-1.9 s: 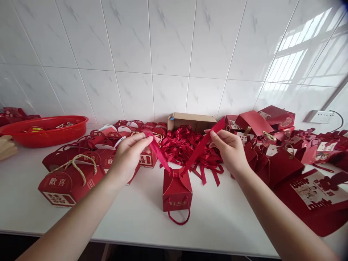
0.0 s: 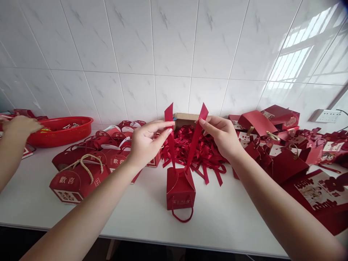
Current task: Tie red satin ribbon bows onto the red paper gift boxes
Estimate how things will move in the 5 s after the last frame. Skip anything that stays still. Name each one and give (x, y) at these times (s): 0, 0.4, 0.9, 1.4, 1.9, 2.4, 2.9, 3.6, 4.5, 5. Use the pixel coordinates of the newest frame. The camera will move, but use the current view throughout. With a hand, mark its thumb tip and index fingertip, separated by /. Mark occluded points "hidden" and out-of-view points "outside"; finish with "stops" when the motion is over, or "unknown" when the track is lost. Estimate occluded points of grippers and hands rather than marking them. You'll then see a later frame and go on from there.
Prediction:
red satin ribbon: (181, 159) (181, 158) (178, 158) (181, 157) (182, 157) (184, 141) (177, 152) (173, 157) (181, 157) (181, 169)
left hand: (172, 130)/(175, 123) (171, 125)/(174, 118) (171, 122)/(171, 116) (175, 128)/(175, 121) (175, 125)/(163, 106) (182, 135)/(178, 127) (179, 144)/(177, 130) (174, 147)/(174, 144) (157, 158)/(163, 150) (143, 163)/(142, 163)
right hand: (199, 120)/(199, 129) (199, 120)/(199, 128) (202, 121)/(203, 132) (200, 121)/(197, 130) (201, 122)/(200, 132) (188, 133)/(188, 139) (184, 140)/(185, 152) (185, 152)/(176, 154) (206, 153)/(200, 156) (224, 169)/(229, 180)

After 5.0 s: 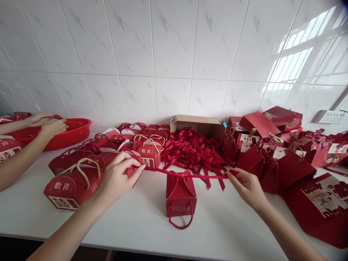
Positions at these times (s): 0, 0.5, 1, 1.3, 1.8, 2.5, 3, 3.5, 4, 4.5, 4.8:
small red paper gift box with red cord handles: (181, 195) (181, 195) (181, 195) (181, 195) (180, 198) (178, 197) (179, 199) (179, 202) (180, 205) (179, 204) (179, 201)
red satin ribbon: (181, 174) (180, 183) (181, 184) (182, 183) (180, 185) (179, 185) (180, 188) (181, 186) (183, 179) (180, 181) (179, 181)
left hand: (141, 167)/(140, 168) (133, 183)/(129, 188) (134, 191)/(132, 190) (164, 178)/(160, 177) (179, 186)/(173, 192) (174, 181)/(164, 192) (171, 185)/(156, 188) (169, 185)/(165, 183) (182, 178)/(182, 179) (178, 179)/(177, 170) (166, 184)/(163, 178)
right hand: (227, 173)/(232, 185) (231, 188)/(234, 197) (236, 187)/(234, 184) (201, 179)/(201, 182) (190, 188)/(199, 196) (190, 187)/(199, 194) (192, 190)/(199, 194) (200, 177)/(200, 185) (185, 182)/(187, 179) (182, 183)/(181, 187) (184, 181)/(183, 185)

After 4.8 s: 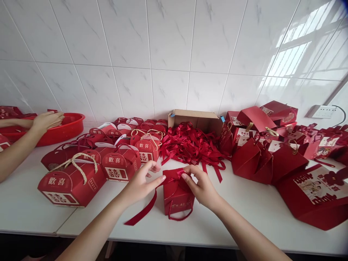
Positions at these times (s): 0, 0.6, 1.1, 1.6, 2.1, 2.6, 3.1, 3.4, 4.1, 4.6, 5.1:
left hand: (165, 177)/(161, 172) (167, 180)/(162, 188) (175, 171)/(162, 173) (185, 158)/(188, 146) (179, 176)/(177, 170) (176, 180)/(176, 183) (176, 181)/(175, 181) (174, 180)/(173, 182) (176, 181)/(173, 183) (177, 179)/(173, 182) (178, 179)/(174, 180)
right hand: (183, 174)/(182, 178) (180, 173)/(181, 178) (178, 177)/(175, 179) (175, 179)/(178, 187) (180, 175)/(178, 180) (183, 174)/(186, 169) (182, 175)/(184, 170) (183, 174)/(186, 170) (188, 157)/(192, 158) (184, 179)/(182, 175) (187, 176)/(182, 177)

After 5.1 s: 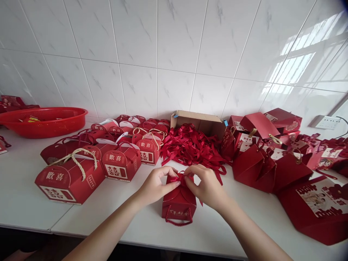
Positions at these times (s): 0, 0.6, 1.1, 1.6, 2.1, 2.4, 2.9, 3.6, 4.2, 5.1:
small red paper gift box with red cord handles: (179, 201) (180, 200) (177, 205) stops
red satin ribbon: (181, 178) (178, 178) (178, 179) (181, 184) (183, 189) (183, 188) (181, 191) (180, 189) stops
left hand: (179, 182)/(176, 183) (176, 179)/(176, 180) (177, 177)/(177, 173) (177, 184)/(178, 185) (177, 185)/(179, 185) (176, 186)/(178, 186) (174, 186)/(176, 185) (177, 178)/(174, 181) (177, 183)/(173, 184) (172, 185)/(174, 182)
right hand: (189, 179)/(184, 180) (179, 181)/(180, 183) (179, 181)/(177, 190) (185, 182)/(179, 189) (187, 181)/(186, 173) (186, 179)/(182, 178) (188, 191)/(175, 192) (191, 192)/(175, 197) stops

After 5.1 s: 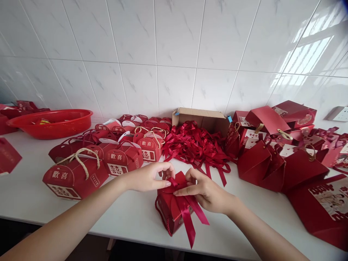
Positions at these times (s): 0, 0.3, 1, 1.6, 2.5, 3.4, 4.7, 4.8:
left hand: (171, 184)/(173, 181) (171, 186)/(170, 185) (177, 190)/(173, 189) (180, 189)/(176, 190) (178, 192)/(170, 191) (175, 193)/(171, 190) (186, 185)/(181, 187) (186, 186)/(180, 187)
right hand: (188, 192)/(173, 196) (189, 192)/(174, 195) (192, 192)/(174, 198) (192, 193)/(174, 199) (192, 193)/(174, 199) (192, 192)/(174, 199) (189, 176)/(192, 173) (190, 174)/(194, 171)

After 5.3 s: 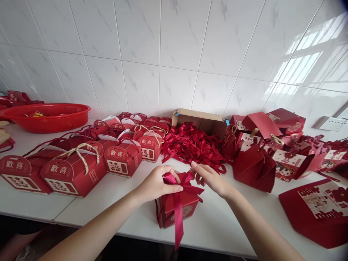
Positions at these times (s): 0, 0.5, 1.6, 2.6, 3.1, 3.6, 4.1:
small red paper gift box with red cord handles: (177, 203) (178, 203) (177, 206) (173, 211) (171, 204) (172, 203) (176, 206)
red satin ribbon: (181, 184) (180, 184) (179, 187) (175, 190) (176, 185) (177, 183) (181, 187)
right hand: (190, 165)/(192, 177) (183, 171)/(188, 178) (196, 182)/(188, 174) (188, 193)/(193, 191) (183, 184)/(195, 185) (180, 165)/(196, 177) (186, 161)/(197, 177)

